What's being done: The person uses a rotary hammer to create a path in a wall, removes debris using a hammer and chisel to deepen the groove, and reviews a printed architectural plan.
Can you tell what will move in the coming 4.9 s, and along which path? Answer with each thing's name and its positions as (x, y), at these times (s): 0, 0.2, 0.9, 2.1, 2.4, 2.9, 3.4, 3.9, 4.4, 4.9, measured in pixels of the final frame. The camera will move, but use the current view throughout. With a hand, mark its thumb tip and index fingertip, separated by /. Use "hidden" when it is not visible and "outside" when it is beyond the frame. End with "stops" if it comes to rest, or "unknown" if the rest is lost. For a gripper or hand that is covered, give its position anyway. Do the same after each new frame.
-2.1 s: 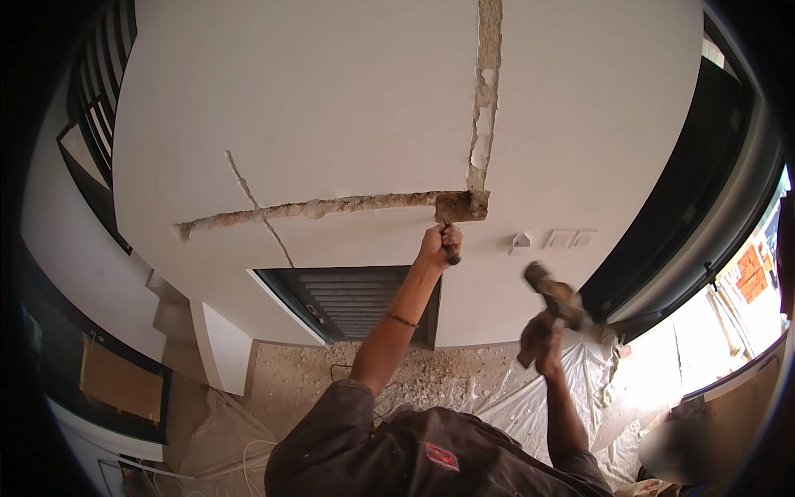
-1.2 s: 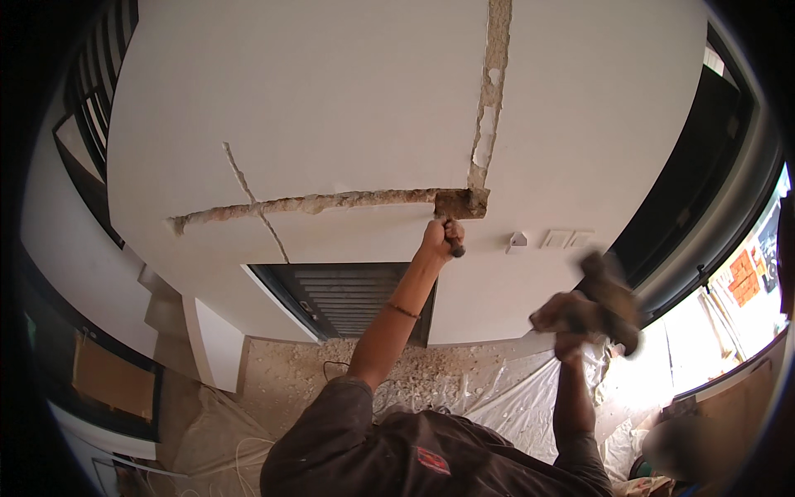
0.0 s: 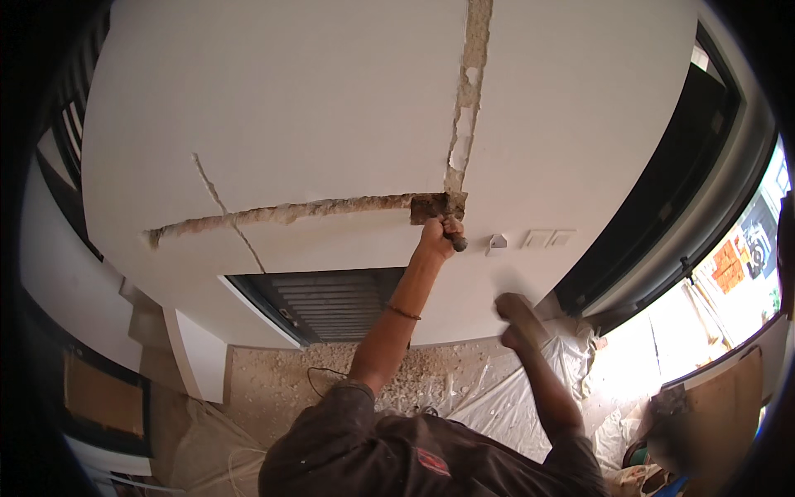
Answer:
ball-peen hammer: (519, 318) (487, 318) (475, 283) (476, 323) (488, 343) (486, 349) (480, 346) (494, 350) (484, 351) (513, 344)
steel chisel: (452, 232) (426, 254) (449, 230) (446, 246) (438, 249) (423, 267) (422, 254) (416, 249) (420, 247) (433, 256)
left hand: (445, 215)/(441, 223) (430, 235)/(434, 247) (443, 217)/(443, 228) (441, 215)/(443, 222) (433, 220)/(436, 228) (422, 250)/(430, 258) (423, 227)/(427, 238) (419, 232)/(424, 243) (418, 230)/(424, 240) (427, 237)/(435, 248)
right hand: (505, 313)/(509, 321) (491, 330)/(482, 345) (484, 311)/(487, 317) (470, 326)/(474, 321) (472, 345)/(472, 336) (490, 369)/(478, 361) (485, 369)/(469, 371) (502, 370)/(476, 376) (493, 369)/(468, 376) (525, 359)/(502, 352)

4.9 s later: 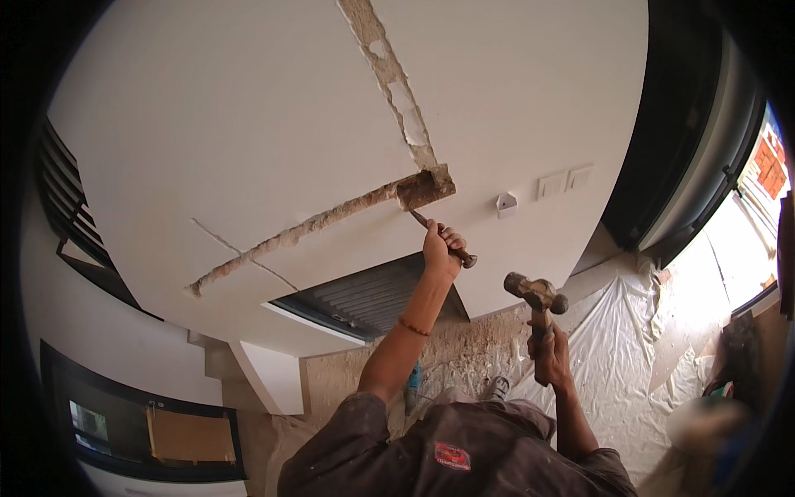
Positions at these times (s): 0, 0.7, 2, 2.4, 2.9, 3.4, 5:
ball-peen hammer: (539, 316) (610, 301) (498, 269) (520, 298) (469, 281) (505, 284) (531, 303)
steel chisel: (441, 236) (442, 227) (434, 222) (431, 227) (426, 229) (436, 223) (442, 226)
left hand: (430, 217)/(441, 227) (426, 209)/(439, 217) (422, 209)/(434, 218) (415, 207)/(424, 216) (420, 210)/(426, 220) (417, 202)/(427, 209) (420, 203)/(427, 212)
right hand: (551, 333)/(531, 325) (616, 325)/(582, 294) (508, 292)/(489, 295) (519, 312)/(493, 309) (476, 300)/(473, 296) (502, 298)/(490, 312) (513, 298)/(499, 293)

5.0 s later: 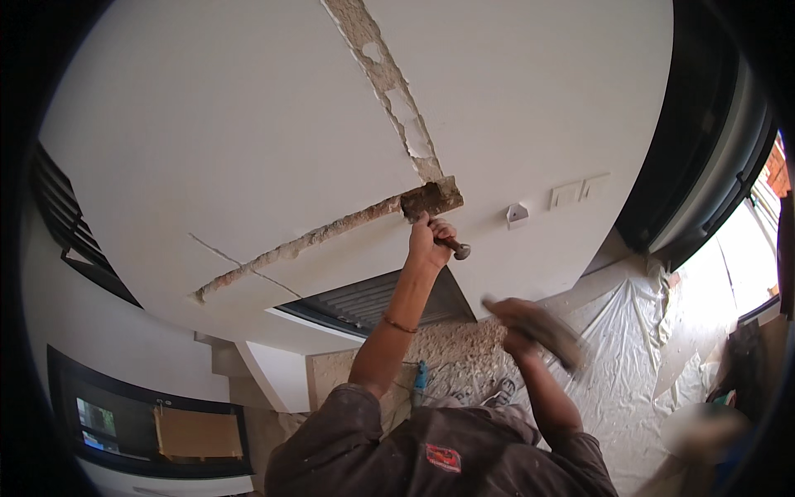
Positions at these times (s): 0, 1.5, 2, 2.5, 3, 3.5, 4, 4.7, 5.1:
ball-peen hammer: (537, 326) (564, 278) (524, 348) (496, 392) (431, 427) (432, 442) (429, 453) (439, 448) (448, 447)
steel chisel: (445, 239) (448, 223) (444, 305) (453, 273) (462, 256) (461, 235) (450, 242) (460, 239) (454, 329)
left hand: (421, 214)/(429, 225) (423, 208)/(432, 214) (444, 286)/(453, 289) (456, 249)/(463, 259) (460, 229)/(464, 243) (447, 211)/(456, 226) (440, 220)/(452, 234) (441, 212)/(450, 229) (462, 302)/(457, 321)
right hand: (518, 321)/(504, 313) (560, 301)/(529, 290) (520, 362)/(515, 375) (482, 410)/(477, 416) (415, 442)/(421, 441) (414, 459)/(420, 454) (413, 466)/(417, 465) (425, 462)/(424, 461) (432, 459)/(432, 458)

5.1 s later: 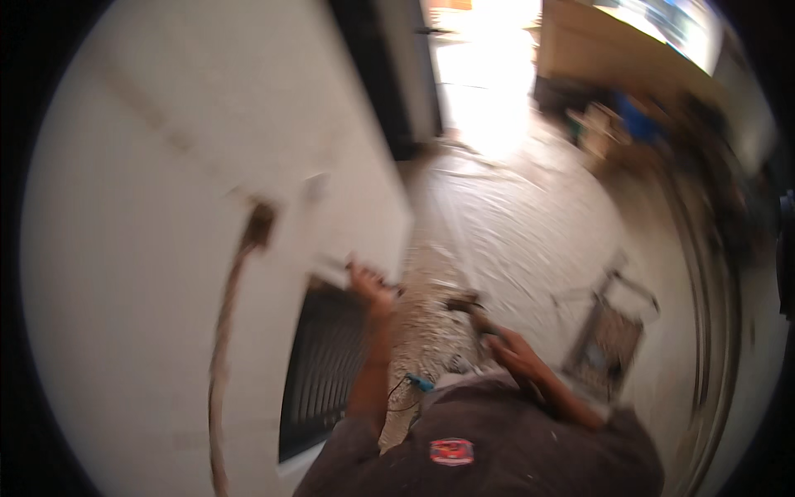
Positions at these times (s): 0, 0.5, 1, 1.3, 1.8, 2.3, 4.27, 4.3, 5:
ball-peen hammer: (482, 326) (461, 326) (595, 329) (601, 332) (599, 324) (602, 327) hidden hidden hidden
steel chisel: (365, 277) (451, 333) (486, 364) hidden hidden hidden hidden hidden hidden
black electrical box: hidden (611, 356) (611, 356) (611, 356) (611, 356) (614, 357) (256, 241) (256, 239) (252, 247)
left hand: (346, 257)/(360, 271) (453, 313)/(469, 315) (495, 349)/(491, 355) (448, 390)/(442, 392) (453, 392)/(446, 394) (451, 387)/(443, 389) (424, 431)/(428, 430) (423, 429)/(428, 428) (431, 440)/(435, 442)
right hand: (488, 337)/(490, 344) (471, 349)/(479, 334) (601, 349)/(610, 336) (604, 338)/(607, 325) (606, 326)/(610, 318) (607, 365)/(621, 352) (261, 260)/(266, 215) (262, 258)/(267, 214) (486, 338)/(482, 330)

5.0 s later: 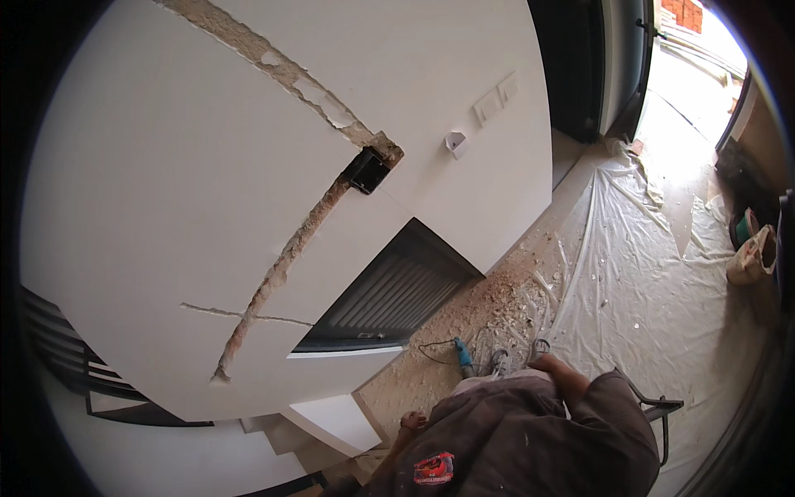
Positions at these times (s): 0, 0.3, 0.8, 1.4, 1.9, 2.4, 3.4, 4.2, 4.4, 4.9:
left hand: (418, 410)/(420, 412) (421, 396)/(424, 399) (452, 401)/(452, 403) (494, 488)/(495, 489) (511, 493)/(517, 488) outside outside outside outside outside
right hand: (530, 367)/(534, 358) (580, 381)/(584, 378) (536, 319)/(538, 311) (442, 386)/(444, 380) (410, 433)/(411, 429) outside outside outside outside outside

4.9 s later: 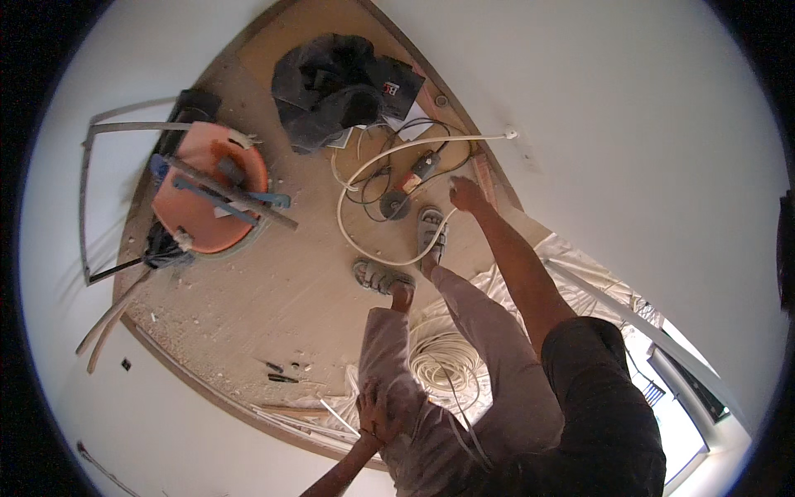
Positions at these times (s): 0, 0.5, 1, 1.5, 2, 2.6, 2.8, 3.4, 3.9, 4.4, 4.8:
folded white paper plans: (409, 122) (409, 122) (408, 130) (398, 137) (429, 154) (447, 290) (463, 366) outside hidden hidden outside
left hand: (406, 412)/(392, 396) (360, 389)/(349, 374) (357, 379)/(347, 362) (360, 377)/(347, 361) (381, 389)/(367, 374) (401, 339)/(381, 306) (227, 324)/(218, 281) (171, 422)/(236, 381) unknown
right hand: (448, 193)/(450, 179) (419, 127)/(421, 115) (415, 122)/(434, 114) (408, 136)/(427, 126) (437, 193)/(436, 178) (463, 306)/(471, 283) (541, 366)/(554, 339) outside outside outside outside

